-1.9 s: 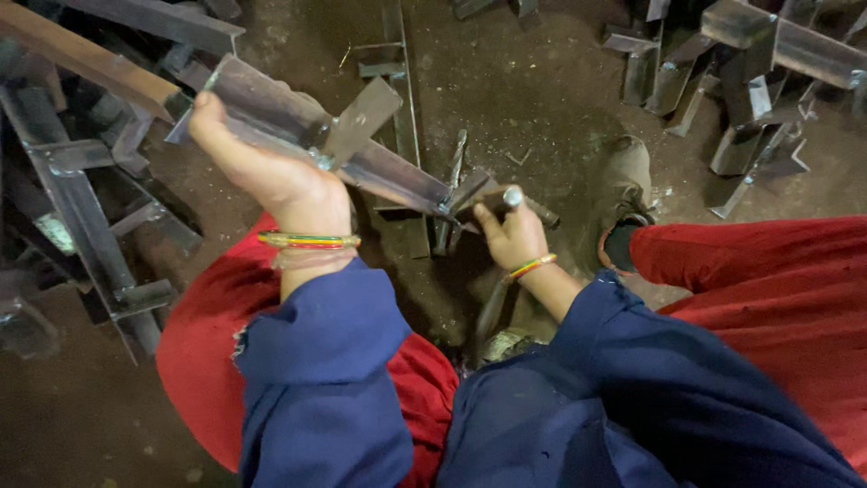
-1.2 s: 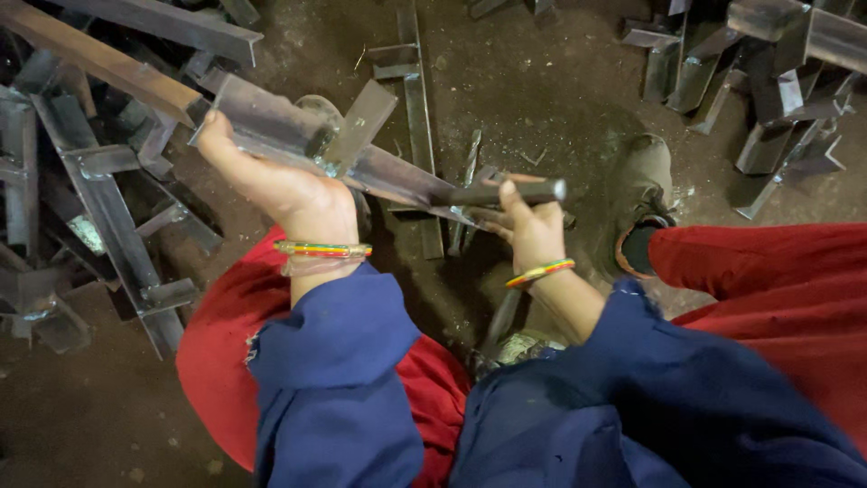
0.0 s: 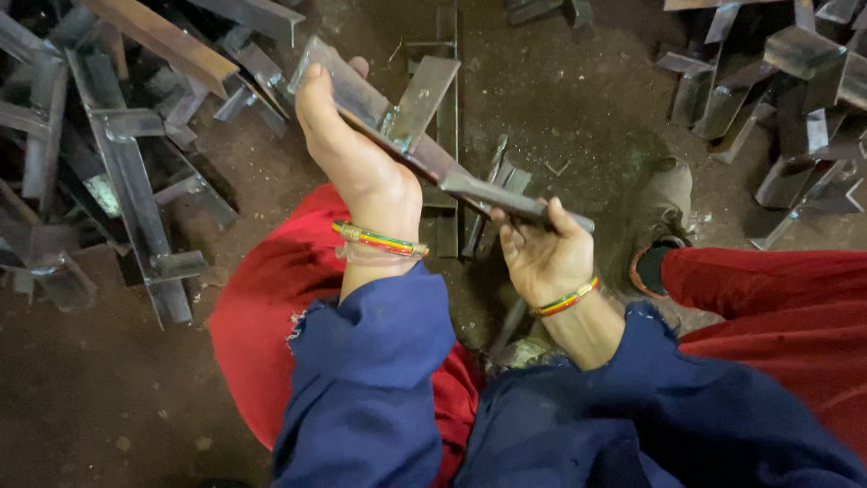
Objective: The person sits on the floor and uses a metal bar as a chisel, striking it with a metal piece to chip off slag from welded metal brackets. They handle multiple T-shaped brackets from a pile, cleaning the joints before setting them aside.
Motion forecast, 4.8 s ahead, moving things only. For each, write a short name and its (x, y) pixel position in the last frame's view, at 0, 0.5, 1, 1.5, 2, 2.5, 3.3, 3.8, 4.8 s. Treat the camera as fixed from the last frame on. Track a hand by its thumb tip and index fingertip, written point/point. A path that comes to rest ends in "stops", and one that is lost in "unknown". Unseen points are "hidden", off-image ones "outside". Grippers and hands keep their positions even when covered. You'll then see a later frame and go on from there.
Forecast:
welded angle-iron bracket with tabs: (394, 136) (406, 134) (400, 133) (406, 138) (393, 141) (389, 142) (394, 147) (423, 143) (402, 149)
steel chisel bar: (518, 203) (510, 192) (499, 193) (494, 175) (480, 196) (479, 192) (526, 141) (585, 133) (498, 209)
left hand: (311, 77)/(323, 51) (323, 80)/(340, 52) (303, 85)/(316, 58) (312, 100)/(322, 72) (300, 99)/(311, 76) (295, 102)/(308, 80) (286, 108)/(307, 81) (316, 92)/(345, 64) (289, 113)/(311, 83)
right hand: (557, 195)/(538, 201) (559, 193)/(523, 195) (533, 199)/(513, 199) (523, 192)/(517, 184) (523, 206)/(508, 208) (517, 201)/(498, 204) (553, 146)/(547, 129) (598, 130)/(596, 118) (487, 226)/(500, 201)

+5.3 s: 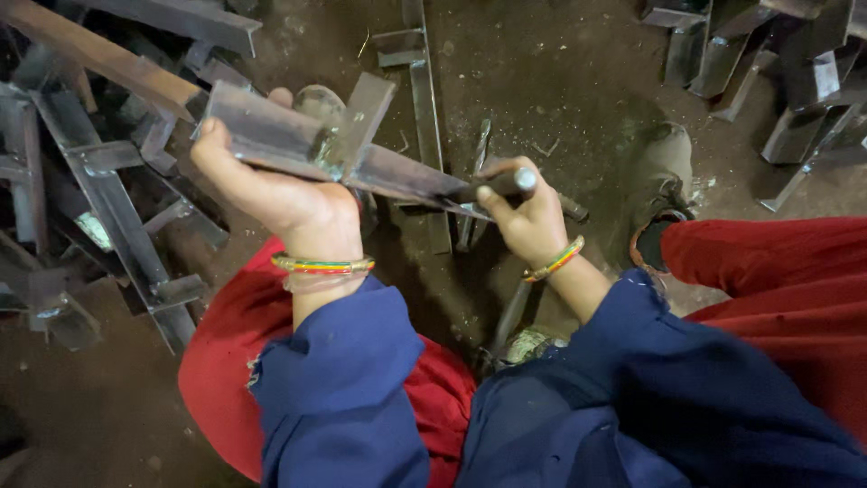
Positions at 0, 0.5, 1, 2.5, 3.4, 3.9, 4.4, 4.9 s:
welded angle-iron bracket with tabs: (339, 153) (352, 131) (351, 131) (360, 135) (349, 138) (341, 142) stops
steel chisel bar: (493, 187) (482, 184) (483, 186) (556, 137) (549, 154) (564, 157) (553, 170) (536, 185)
left hand: (200, 131)/(228, 93) (237, 89)/(261, 52) (242, 84)/(273, 49) (235, 88)/(263, 57) (221, 94)/(253, 59) (210, 111)/(242, 77) (212, 105)/(241, 71) (212, 105)/(241, 69)
right hand: (484, 190)/(490, 178) (477, 203)/(470, 185) (479, 208)/(473, 190) (538, 139)/(554, 133) (544, 154)/(562, 142) (573, 158)/(586, 143) (568, 163)/(582, 148) (539, 177)/(553, 163)

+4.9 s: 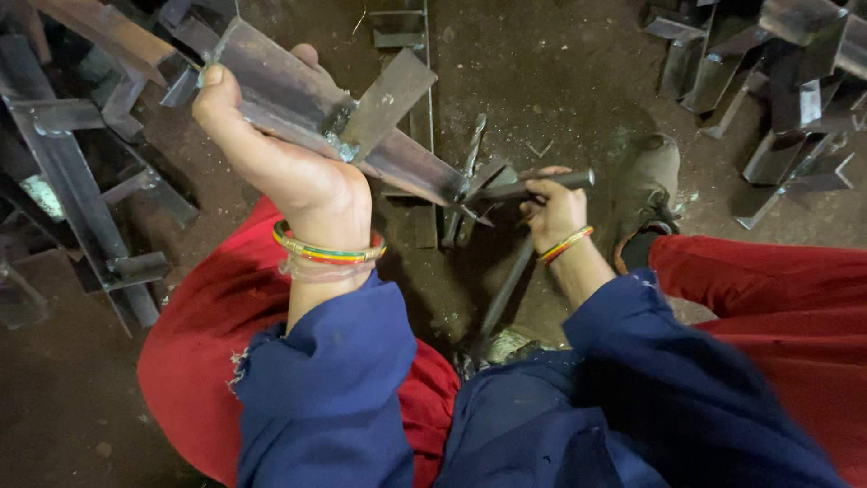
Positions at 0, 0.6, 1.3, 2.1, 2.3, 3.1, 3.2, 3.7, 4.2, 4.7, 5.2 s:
welded angle-iron bracket with tabs: (349, 133) (351, 132) (347, 132) (340, 139) (331, 140) (333, 141) (331, 137) (328, 138) (336, 138) (334, 142) (345, 136)
steel chisel bar: (535, 187) (571, 161) (536, 179) (546, 170) (563, 146) (552, 159) (572, 143) (580, 138) (585, 139) (573, 147) (566, 154)
left hand: (208, 81)/(241, 43) (208, 79)/(244, 45) (205, 81)/(243, 46) (190, 87)/(232, 56) (179, 92)/(223, 60) (178, 99)/(217, 66) (178, 95)/(217, 64) (172, 100)/(208, 63) (184, 94)/(223, 57) (186, 99)/(226, 63) (193, 92)/(232, 56)
right hand: (538, 180)/(553, 166) (580, 153)/(590, 151) (538, 162)/(546, 164) (551, 154)/(557, 157) (562, 140)/(576, 139) (562, 150)/(571, 151) (585, 134)/(592, 139) (581, 132)/(587, 136) (584, 134)/(591, 136) (580, 139)/(588, 140) (570, 141)/(586, 142)

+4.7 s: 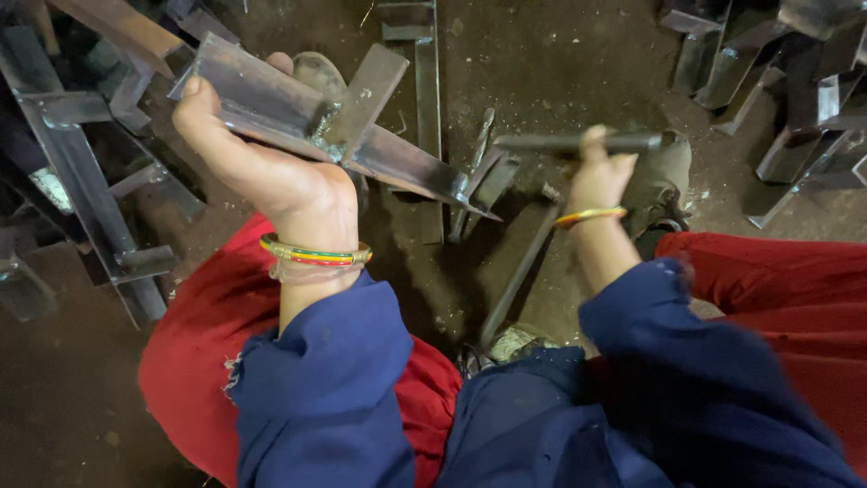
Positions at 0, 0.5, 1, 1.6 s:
steel chisel bar: (578, 142) (570, 149) (538, 169) (535, 170)
right hand: (585, 134)/(594, 135) (575, 137)/(591, 138) (554, 147)/(566, 148) (540, 157)/(551, 154)

